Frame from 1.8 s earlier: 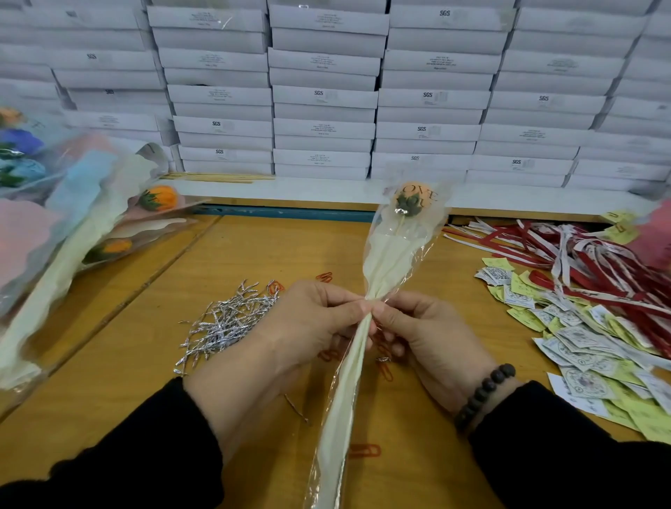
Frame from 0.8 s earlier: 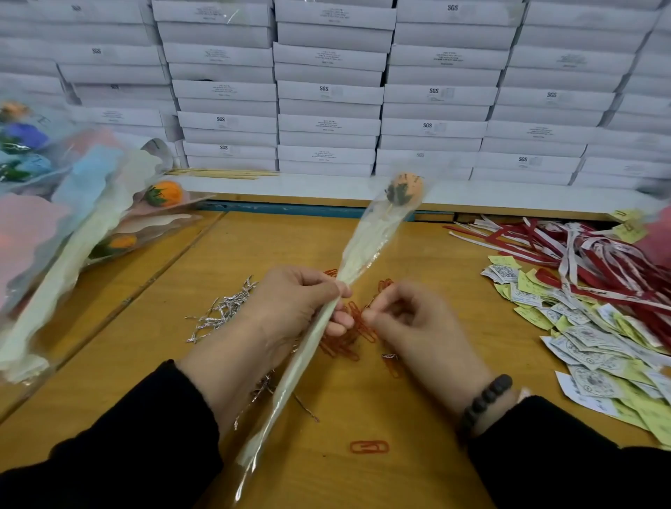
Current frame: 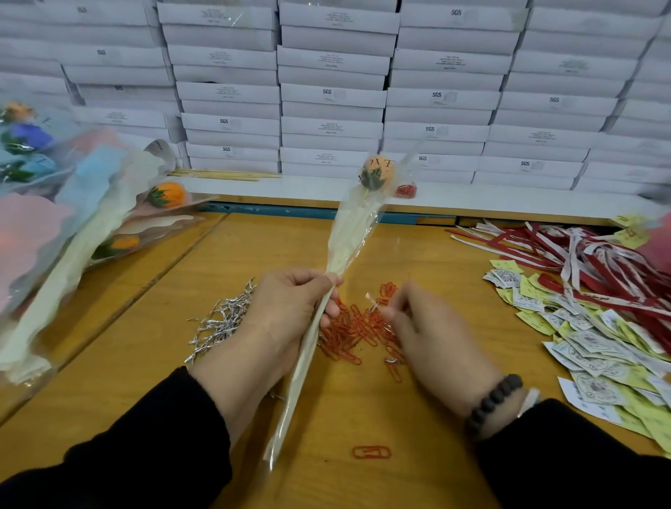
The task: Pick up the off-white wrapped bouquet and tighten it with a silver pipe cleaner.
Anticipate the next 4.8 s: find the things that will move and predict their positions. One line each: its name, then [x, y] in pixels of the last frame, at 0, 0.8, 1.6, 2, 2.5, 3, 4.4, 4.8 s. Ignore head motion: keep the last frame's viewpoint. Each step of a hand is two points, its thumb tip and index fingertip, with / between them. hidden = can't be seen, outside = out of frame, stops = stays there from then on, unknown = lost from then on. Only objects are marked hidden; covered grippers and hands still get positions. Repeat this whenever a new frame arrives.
off-white wrapped bouquet with orange flower: [330, 285] [365, 298] [363, 304] [363, 303] [367, 303] [369, 301] [365, 304] [363, 304]
silver pipe cleaner: [372, 301] [359, 285] [358, 297] [362, 299] [370, 302] [374, 301] [370, 302] [368, 302]
left hand: [335, 276]/[346, 284] [358, 286]/[369, 302] [357, 295]/[359, 296] [355, 289]/[357, 292] [372, 294]/[375, 312] [374, 297]/[377, 309] [371, 291]/[373, 301] [369, 286]/[370, 300]
right hand: [378, 300]/[385, 310] [368, 290]/[366, 293] [362, 308]/[364, 303] [367, 306]/[367, 298] [368, 305]/[369, 303] [370, 299]/[377, 291] [372, 300]/[380, 299] [375, 302]/[373, 302]

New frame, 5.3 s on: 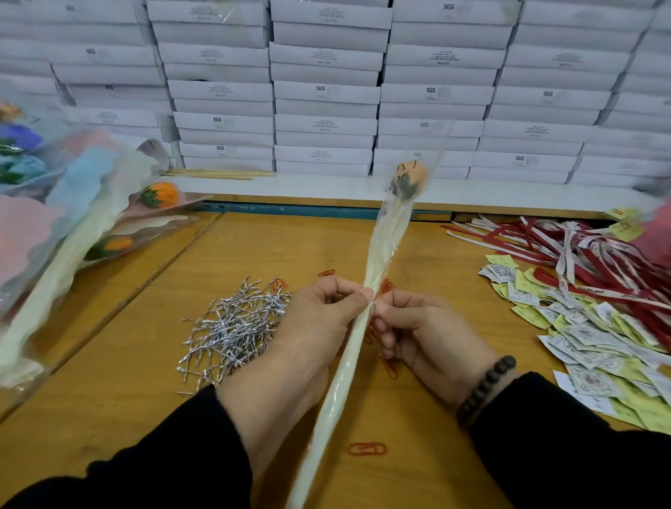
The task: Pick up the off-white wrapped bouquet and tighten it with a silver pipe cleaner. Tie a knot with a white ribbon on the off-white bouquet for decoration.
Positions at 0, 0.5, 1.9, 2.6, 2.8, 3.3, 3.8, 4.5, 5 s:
off-white wrapped bouquet with orange flower: [369, 301] [367, 303] [356, 298] [348, 295] [348, 296] [349, 298] [361, 304] [370, 302] [370, 305]
white printed ribbon: [566, 253] [566, 253] [566, 253] [569, 263] [575, 265] [535, 223] [478, 326] [424, 361] [394, 297]
left hand: [374, 292]/[372, 299] [373, 296]/[370, 303] [364, 288]/[362, 292] [355, 283]/[355, 289] [352, 282]/[353, 289] [353, 284]/[355, 292] [365, 289]/[364, 295] [356, 274]/[364, 289] [366, 288]/[367, 299]
right hand: [367, 309]/[373, 319] [366, 303]/[375, 302] [443, 266]/[446, 273] [569, 295]/[571, 302] [587, 273]/[582, 283] [528, 210]/[521, 225] [365, 308]/[359, 319] [356, 321]/[348, 315] [357, 321]/[359, 297]

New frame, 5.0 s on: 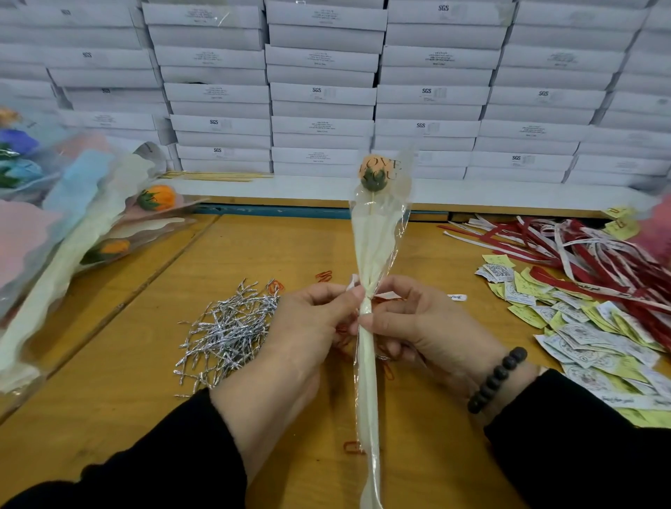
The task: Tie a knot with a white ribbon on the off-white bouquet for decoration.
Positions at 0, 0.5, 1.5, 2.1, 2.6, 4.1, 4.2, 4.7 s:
off-white wrapped bouquet with orange flower: [366, 306] [357, 325] [354, 349] [352, 356] [346, 352] stops
white printed ribbon: [388, 298] [344, 296] [360, 313] [383, 337] [370, 331] [351, 332] [350, 329] [350, 322]
left hand: [362, 289]/[363, 300] [354, 284]/[351, 291] [368, 326]/[369, 336] [370, 336]/[369, 338] [372, 340]/[360, 246] [366, 315]/[359, 312] [360, 307]/[354, 314] [351, 306]/[347, 315]
right hand: [353, 322]/[355, 298] [348, 353]/[351, 330] [346, 381]/[356, 370] [393, 300]/[407, 314] [382, 289]/[381, 278] [356, 293]/[362, 298] [351, 295]/[361, 294] [361, 313]/[351, 302]

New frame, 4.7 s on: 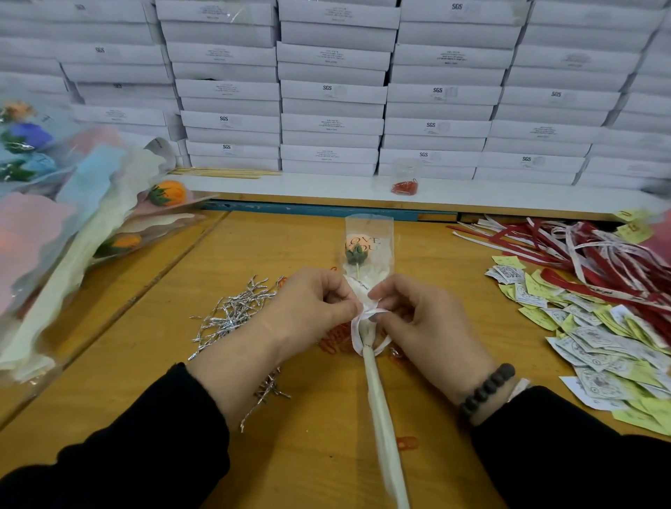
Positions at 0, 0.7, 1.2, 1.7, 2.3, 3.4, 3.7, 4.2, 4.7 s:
off-white wrapped bouquet with orange flower: [368, 345] [368, 345] [379, 338] [362, 335] [361, 331] [353, 319] [343, 322] [356, 328] [357, 333]
white printed ribbon: [364, 320] [365, 322] [364, 324] [357, 322] [361, 315] [356, 308] [348, 314] [359, 319] [360, 324]
left hand: [362, 305]/[359, 313] [363, 307]/[357, 317] [365, 304]/[359, 317] [359, 305]/[356, 321] [357, 314]/[357, 326] [330, 283]/[298, 295] [327, 265]/[297, 279] [327, 270]/[314, 279] [352, 326]/[354, 311]
right hand: [372, 312]/[363, 300] [365, 329]/[369, 331] [376, 310]/[369, 320] [362, 316]/[349, 301] [360, 314]/[344, 304] [380, 299]/[398, 315] [406, 306]/[401, 307] [406, 292]/[408, 301] [355, 319]/[361, 313]

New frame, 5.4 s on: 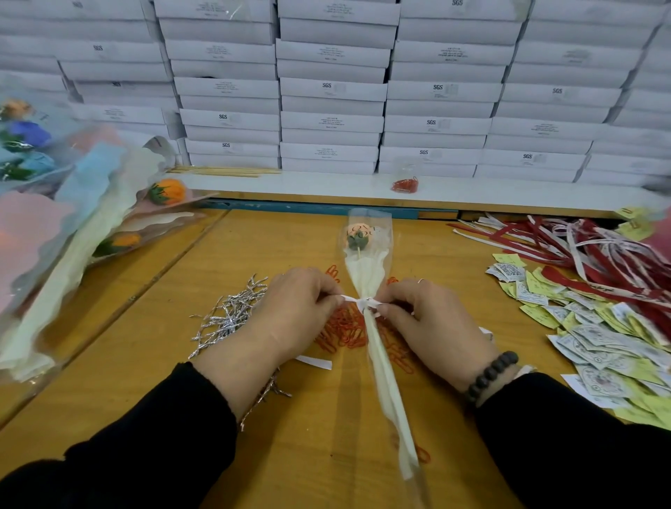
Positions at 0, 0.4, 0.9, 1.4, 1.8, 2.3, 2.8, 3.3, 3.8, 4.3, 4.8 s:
off-white wrapped bouquet with orange flower: [368, 316] [375, 314] [376, 329] [370, 331] [351, 342] [358, 340] [358, 337] [357, 338] [361, 341] [359, 335] [362, 324]
white printed ribbon: [365, 303] [370, 303] [373, 320] [365, 324] [349, 335] [358, 321] [363, 329] [360, 317] [362, 323] [364, 322] [361, 313]
left hand: [343, 291]/[348, 299] [326, 287]/[325, 303] [318, 293]/[338, 291] [333, 306]/[336, 309] [341, 285]/[327, 298] [376, 292]/[369, 328] [368, 297]/[359, 332] [377, 310]/[361, 339] [374, 329]/[371, 342] [358, 318]/[358, 326] [332, 295]/[332, 304]
right hand: [374, 299]/[364, 301] [391, 297]/[388, 308] [391, 316]/[387, 324] [369, 320]/[373, 320] [352, 336]/[354, 343] [357, 333]/[363, 337] [392, 295]/[381, 310] [372, 322]/[348, 304] [364, 326]/[352, 317] [370, 315]/[375, 319] [390, 326]/[388, 331]

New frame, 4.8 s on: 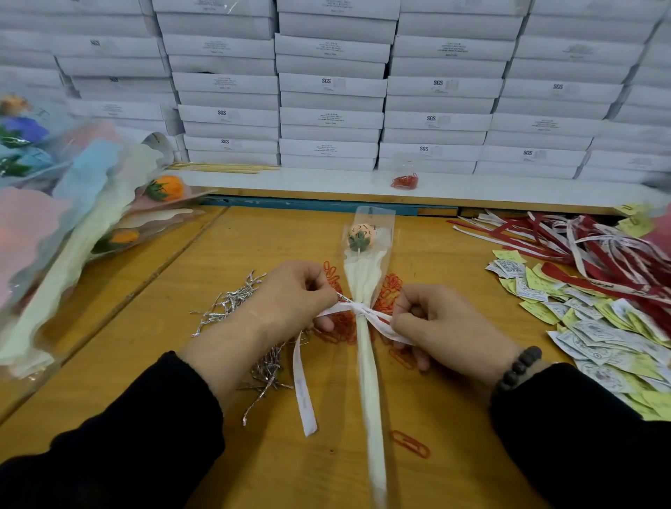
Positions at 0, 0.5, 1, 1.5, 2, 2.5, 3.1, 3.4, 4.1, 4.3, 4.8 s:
off-white wrapped bouquet with orange flower: [362, 320] [362, 319] [342, 322] [341, 324] [318, 324] [301, 352] [272, 360] [273, 390] [269, 405] [268, 411] [287, 420]
white printed ribbon: [361, 310] [358, 309] [342, 313] [326, 306] [304, 359] [293, 383] [224, 420] [199, 448] hidden hidden hidden
left hand: [332, 292]/[332, 300] [319, 287]/[314, 297] [317, 284]/[315, 291] [335, 258]/[323, 269] [340, 299]/[340, 262] [320, 337]/[336, 277] [332, 327]/[331, 292] [346, 336]/[330, 316] [330, 272]/[326, 269] [339, 267]/[330, 269] [353, 280]/[346, 282]
right hand: [390, 322]/[388, 327] [396, 327]/[404, 335] [380, 338]/[342, 314] [343, 344]/[324, 337] [319, 350]/[299, 348] [380, 268]/[385, 292] [360, 264]/[362, 288] [385, 271]/[398, 282] [384, 289]/[387, 278] [377, 303]/[377, 270] [373, 243]/[368, 260]

